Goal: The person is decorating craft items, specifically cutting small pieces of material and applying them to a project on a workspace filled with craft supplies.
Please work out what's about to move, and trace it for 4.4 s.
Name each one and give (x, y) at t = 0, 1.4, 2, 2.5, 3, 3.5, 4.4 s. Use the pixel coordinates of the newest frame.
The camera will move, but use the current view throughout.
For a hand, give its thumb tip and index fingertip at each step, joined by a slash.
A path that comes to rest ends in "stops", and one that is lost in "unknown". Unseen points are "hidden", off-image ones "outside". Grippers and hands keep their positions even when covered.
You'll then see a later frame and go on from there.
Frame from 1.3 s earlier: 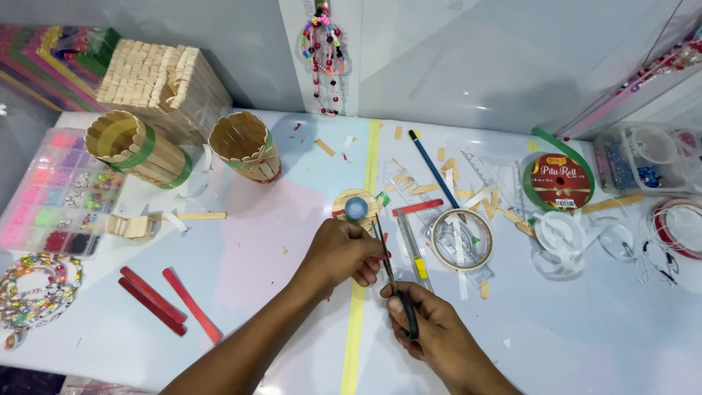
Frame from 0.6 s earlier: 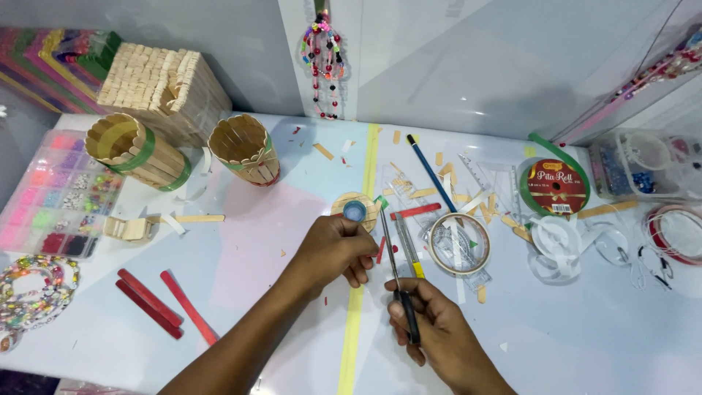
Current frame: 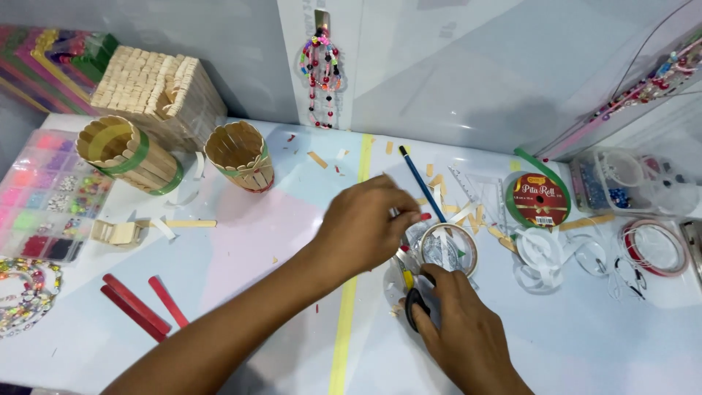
black-handled scissors: (416, 276) (404, 268) (410, 263) (449, 222) (431, 238) (407, 252) (445, 235)
left hand: (415, 216)/(419, 219) (357, 164)/(352, 168) (404, 244)/(396, 246) (369, 244)/(372, 245) (379, 285)/(380, 278) (382, 259)/(377, 242) (329, 209)/(330, 212)
right hand: (414, 309)/(424, 269) (406, 309)/(419, 267) (410, 301)/(424, 253) (446, 258)/(467, 209) (430, 268)/(445, 221) (414, 273)/(418, 233) (444, 262)/(459, 214)

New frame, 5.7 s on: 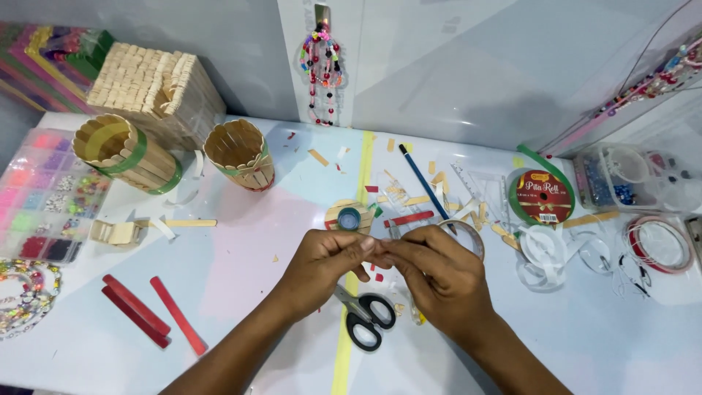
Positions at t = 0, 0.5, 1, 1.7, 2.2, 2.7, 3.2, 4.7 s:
thin red ribbon strip: (373, 266) (373, 266) (373, 266) (382, 262) (387, 234) (390, 239) (387, 234) (379, 229)
tiny red ribbon piece: (380, 278) (380, 278) hidden hidden hidden hidden hidden (384, 244)
left hand: (372, 241)/(392, 251) (345, 222)/(351, 209) (358, 241)/(363, 236) (371, 262)/(361, 274) (378, 242)/(383, 230) (388, 251)/(390, 239) (386, 248)/(384, 227) (381, 246)/(365, 208)
right hand: (391, 254)/(383, 237) (431, 248)/(420, 240) (384, 281)/(381, 276) (418, 246)/(417, 240) (406, 248)/(405, 236) (395, 252)/(393, 244) (397, 253)/(400, 240) (401, 245)/(400, 240)

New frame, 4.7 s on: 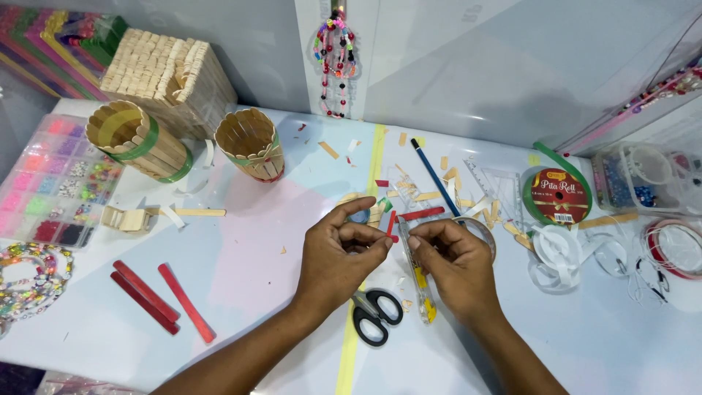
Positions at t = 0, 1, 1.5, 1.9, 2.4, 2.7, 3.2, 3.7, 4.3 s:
right hand: (412, 242)/(411, 236) (397, 248)/(397, 234) stops

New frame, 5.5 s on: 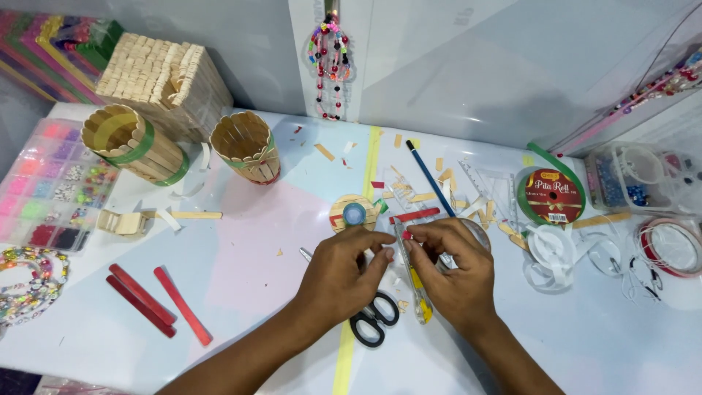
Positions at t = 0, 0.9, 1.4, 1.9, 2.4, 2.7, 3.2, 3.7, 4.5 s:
yellow utility knife: (412, 271) (412, 271) (412, 271) (405, 256) (416, 259) (406, 255) (407, 249) (424, 254) (423, 261)
tiny red ribbon piece: (407, 235) (400, 243) (397, 241) (367, 215) (368, 219) (369, 221) (380, 233) (392, 245) (393, 241)
left hand: (391, 252)/(395, 240) (399, 248)/(401, 243) (393, 245)/(391, 247) (362, 219)/(365, 221) (364, 222)/(365, 225) (365, 224)/(368, 227) (378, 236)/(376, 241) (387, 249)/(387, 253) (391, 247)/(388, 249)
right hand: (407, 242)/(409, 231) (402, 249)/(401, 249) (403, 251)/(400, 247) (401, 264)/(415, 259) (408, 257)/(417, 253) (407, 258)/(411, 244) (415, 252)/(401, 237) (405, 256)/(400, 247) (405, 252)/(398, 246)

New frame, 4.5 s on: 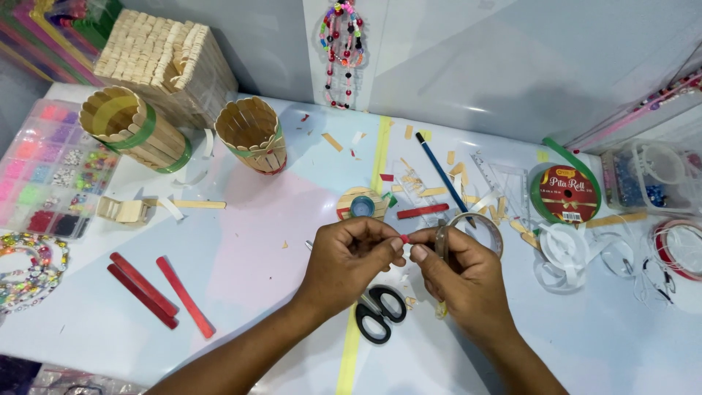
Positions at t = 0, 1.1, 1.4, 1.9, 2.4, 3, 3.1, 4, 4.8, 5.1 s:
yellow utility knife: (442, 263) (434, 242) (428, 242) (423, 250) (439, 268) (439, 274) (432, 275) (426, 236) (412, 257) (411, 258)
tiny red ribbon piece: (404, 238) (397, 232) (393, 228) (405, 246) (399, 233) (402, 241) (396, 234) (376, 213) stops
left hand: (402, 243)/(399, 246) (395, 238)/(394, 240) (390, 233)/(388, 235) (400, 248)/(400, 252) (398, 239)/(395, 234) (400, 244)/(394, 244) (393, 238)/(390, 238) (372, 216)/(373, 218) stops
right hand: (416, 249)/(408, 243) (428, 237)/(415, 228) (423, 242)/(412, 236) (421, 251)/(404, 232) (428, 251)/(414, 222) (436, 259)/(406, 224) (427, 260)/(408, 223) (427, 256)/(423, 210) (417, 281)/(413, 231) (414, 283)/(408, 233)

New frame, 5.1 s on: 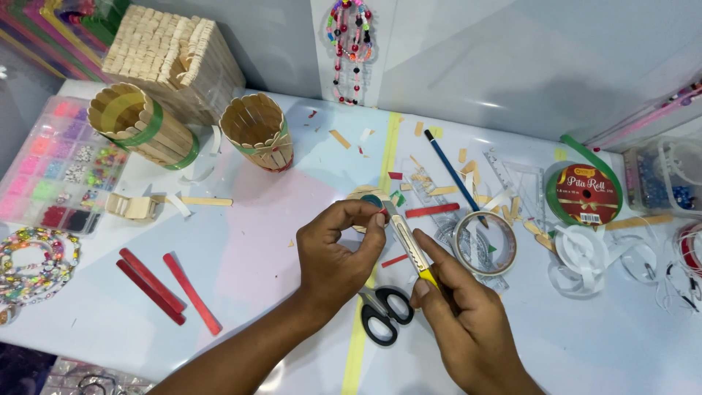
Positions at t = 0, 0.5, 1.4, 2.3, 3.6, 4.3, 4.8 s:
yellow utility knife: (419, 260) (418, 260) (419, 261) (420, 261) (444, 251) (418, 264) (417, 262)
right hand: (422, 285)/(417, 233) (421, 285)/(416, 233) (421, 289)/(421, 234) (423, 289)/(423, 235) (442, 278)/(454, 222) (420, 287)/(424, 234) (419, 286)/(422, 235)

